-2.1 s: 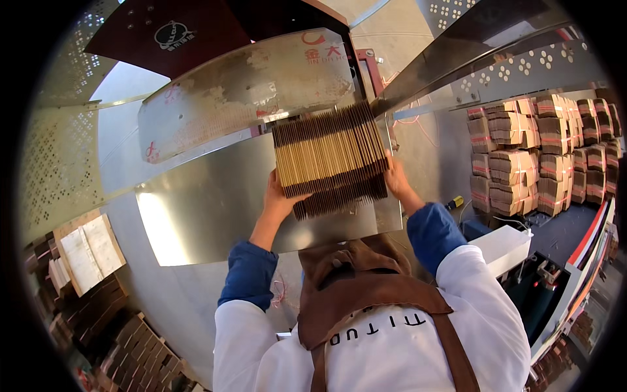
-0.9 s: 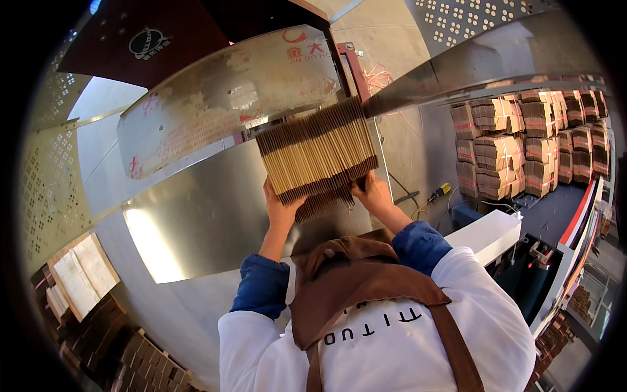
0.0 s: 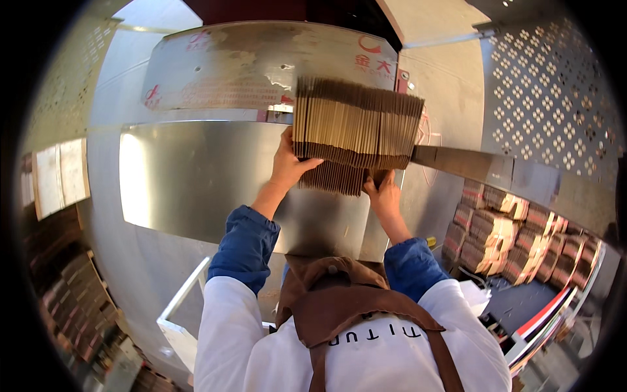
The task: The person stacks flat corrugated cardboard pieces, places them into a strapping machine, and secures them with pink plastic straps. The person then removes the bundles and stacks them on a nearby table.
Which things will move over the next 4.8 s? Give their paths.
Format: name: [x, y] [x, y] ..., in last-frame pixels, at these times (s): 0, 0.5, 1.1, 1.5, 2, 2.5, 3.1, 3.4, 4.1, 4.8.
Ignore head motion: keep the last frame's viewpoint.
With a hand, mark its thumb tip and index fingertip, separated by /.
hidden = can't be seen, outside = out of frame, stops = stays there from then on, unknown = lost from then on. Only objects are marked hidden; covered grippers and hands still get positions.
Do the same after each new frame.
bundle of flat cardboard pieces: [353, 132] [359, 127] [360, 127] [360, 125] [354, 126] [352, 128] [341, 160] [336, 190] stops
left hand: [320, 160]/[297, 126] [322, 157]/[300, 123] [326, 155]/[304, 121] [326, 154]/[303, 120] [326, 154]/[303, 121] [325, 154]/[303, 121] [318, 188]/[296, 154] [284, 187]/[282, 175] [286, 176]/[289, 175] [291, 176]/[291, 185]
right hand: [368, 180]/[386, 173] [366, 178]/[384, 171] [369, 177]/[386, 167] [367, 176]/[386, 166] [365, 176]/[383, 169] [364, 175]/[384, 166] [361, 199]/[380, 184] [403, 196]/[388, 192] [392, 167]/[389, 165] [391, 171]/[391, 185]

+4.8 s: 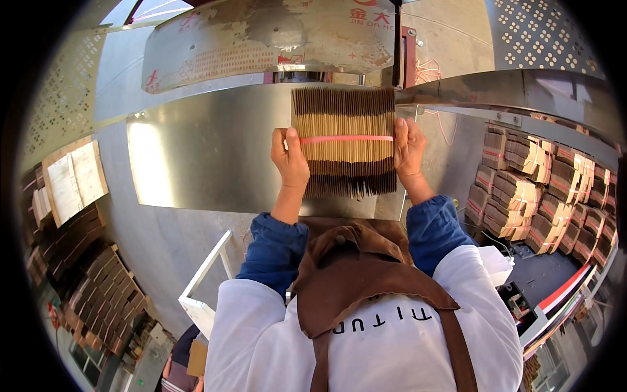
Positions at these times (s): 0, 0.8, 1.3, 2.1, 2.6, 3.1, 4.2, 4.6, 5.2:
bundle of flat cardboard pieces: [344, 143] [243, 148] [208, 168] [209, 170] [208, 168] [202, 172] [215, 160] [225, 151] [299, 130]
left hand: [292, 130]/[294, 141] [201, 146]/[198, 130] [169, 173]/[176, 158] [177, 170]/[175, 168] [178, 169]/[173, 165] [175, 168]/[171, 174] [175, 163]/[182, 149] [179, 154]/[199, 140] [278, 163]/[253, 118]
right hand: [399, 119]/[400, 135] [257, 145]/[265, 112] [218, 162]/[226, 133] [233, 137]/[245, 130] [230, 141]/[246, 134] [228, 151]/[247, 151] [228, 115]/[252, 102] [254, 127]/[274, 113] [358, 139]/[379, 125]

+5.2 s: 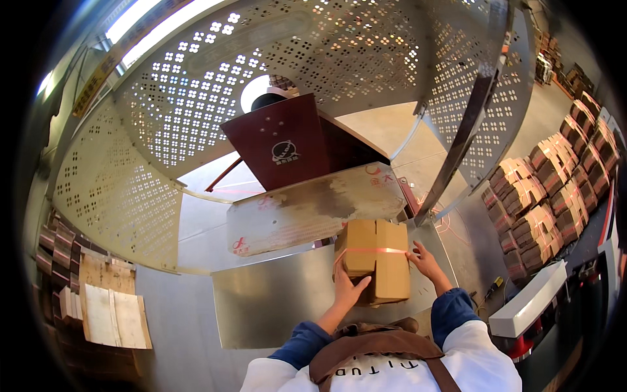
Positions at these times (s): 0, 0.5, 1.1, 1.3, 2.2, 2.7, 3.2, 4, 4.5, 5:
bundle of flat cardboard pieces: [373, 260] [407, 266] [258, 304] [231, 305] hidden hidden hidden hidden hidden [246, 300]
bundle of flat cardboard pieces: hidden hidden hidden hidden outside outside outside outside outside [448, 337]
left hand: [370, 277]/[345, 255] [389, 268]/[380, 256] [241, 312]/[237, 304] [213, 319]/[211, 314] [419, 338]/[433, 329] [442, 368]/[459, 369] outside outside outside [427, 338]/[440, 305]
right hand: [409, 254]/[417, 243] [441, 254]/[432, 256] [282, 292]/[290, 285] [252, 312]/[257, 306] [427, 374]/[426, 372] outside outside outside outside [485, 335]/[475, 331]

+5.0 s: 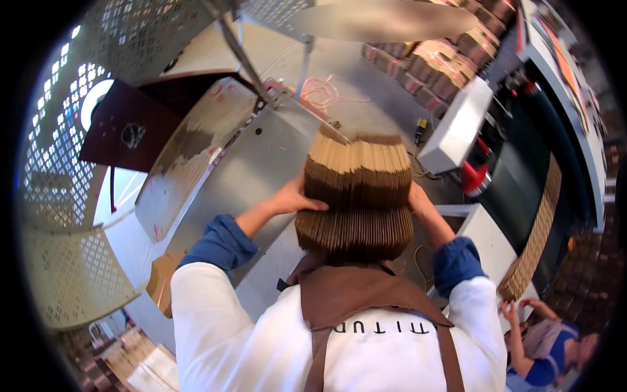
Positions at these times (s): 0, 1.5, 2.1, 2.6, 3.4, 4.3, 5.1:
bundle of flat cardboard pieces: [357, 196] [262, 139] [261, 141] [260, 136] [248, 125] [245, 117] [245, 117]
left hand: [325, 208]/[324, 168] [267, 171]/[245, 168] [271, 170]/[253, 172] [269, 164]/[241, 167] [251, 155]/[226, 154] [246, 147]/[223, 150] [248, 144]/[226, 147]
right hand: [405, 176]/[397, 177] [286, 110]/[285, 109] [296, 149]/[297, 125] [299, 143]/[298, 116] [284, 133]/[286, 114] stops

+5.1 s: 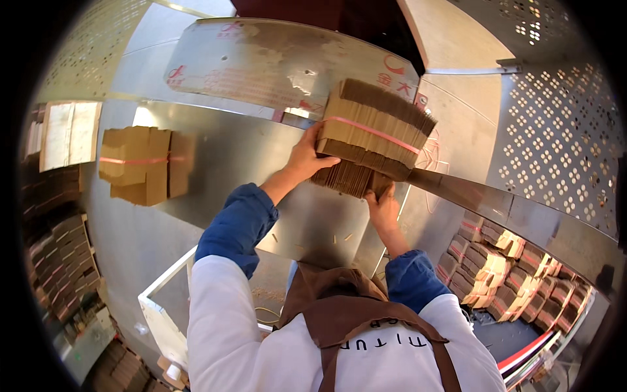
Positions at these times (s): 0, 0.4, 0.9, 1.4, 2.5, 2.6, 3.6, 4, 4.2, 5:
bundle of flat cardboard pieces: [373, 136] [372, 138] [368, 139] [373, 141] [330, 234] [331, 235] [329, 207] [352, 202] [351, 197] [375, 192]
left hand: [337, 161]/[324, 124] [335, 160]/[322, 122] [335, 160]/[323, 121] [339, 162]/[326, 123] [296, 229]/[285, 181] [298, 222]/[288, 183] [284, 190]/[296, 185] [337, 178]/[334, 162] [344, 172]/[346, 167] [120, 169]/[109, 157]
right hand: [369, 192]/[394, 179] [368, 193]/[394, 181] [368, 193]/[393, 181] [370, 195]/[395, 184] [372, 237]/[389, 203] [374, 226]/[384, 204] [348, 230]/[374, 200] [378, 246]/[402, 228] [383, 242]/[404, 227] [230, 152]/[245, 137]

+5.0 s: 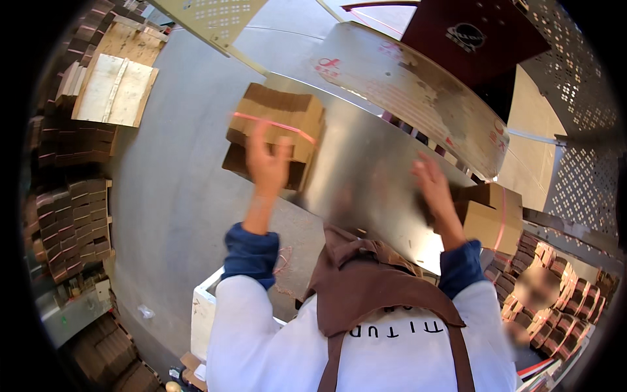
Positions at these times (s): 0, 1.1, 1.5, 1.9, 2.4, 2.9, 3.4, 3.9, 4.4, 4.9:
bundle of flat cardboard pieces: [275, 135] [413, 183] [413, 183] [420, 176] [430, 183] [445, 190] [430, 181] [444, 147] [456, 138] [469, 143]
bundle of flat cardboard pieces: [489, 218] [489, 218] [484, 214] [474, 223] [473, 219] [471, 225] [462, 214] [471, 188] [480, 179] [495, 186]
left hand: [291, 139]/[273, 120] [356, 177]/[364, 178] [396, 155]/[381, 143] [405, 144]/[392, 138] [414, 156]/[405, 149] [437, 160]/[423, 153] [397, 170]/[396, 170] [415, 147]/[406, 142] [431, 131]/[420, 126] [428, 131]/[416, 129]
right hand: [420, 166]/[422, 157] [394, 205]/[402, 164] [505, 218]/[521, 217] [496, 240]/[498, 233] [497, 237]/[497, 231] [494, 242]/[494, 238] [492, 249]/[488, 244] [500, 220]/[492, 221] [500, 221]/[497, 221] [499, 142]/[508, 130]

